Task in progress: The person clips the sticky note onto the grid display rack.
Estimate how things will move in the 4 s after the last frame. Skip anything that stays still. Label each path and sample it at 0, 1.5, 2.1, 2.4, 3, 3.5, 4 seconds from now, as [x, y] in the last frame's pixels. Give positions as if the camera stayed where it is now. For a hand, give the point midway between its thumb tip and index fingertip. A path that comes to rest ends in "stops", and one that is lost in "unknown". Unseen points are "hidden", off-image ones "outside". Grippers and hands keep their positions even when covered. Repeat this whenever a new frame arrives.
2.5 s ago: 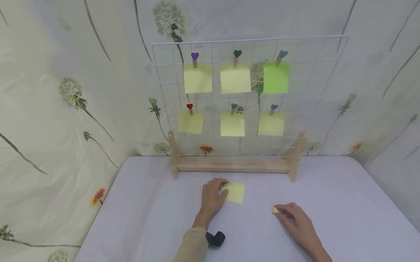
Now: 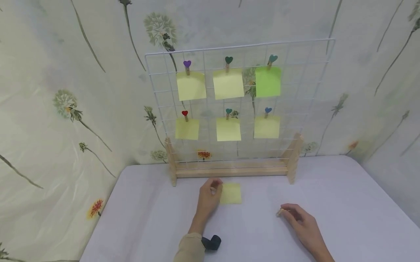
pale yellow sticky note: [230, 194] [217, 171] [214, 163] [211, 161] [207, 160] stops
wooden clothespin with yellow heart: [280, 212] [275, 204] [255, 187] [245, 180] [234, 170] [224, 161] [216, 156]
left hand: [229, 181] [217, 162] [214, 155] [211, 152] stops
right hand: [287, 205] [283, 199] [264, 184] [254, 178] [240, 169] [230, 160] [224, 154]

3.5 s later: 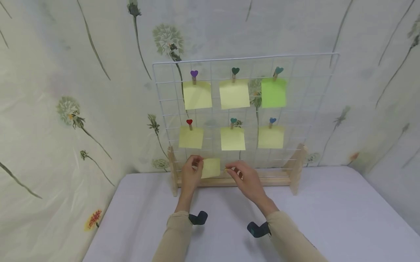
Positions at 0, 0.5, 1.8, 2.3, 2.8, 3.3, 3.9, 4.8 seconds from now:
wooden clothespin with yellow heart: [228, 170] [219, 165] [219, 158] stops
right hand: [233, 168] [228, 162] [227, 154] stops

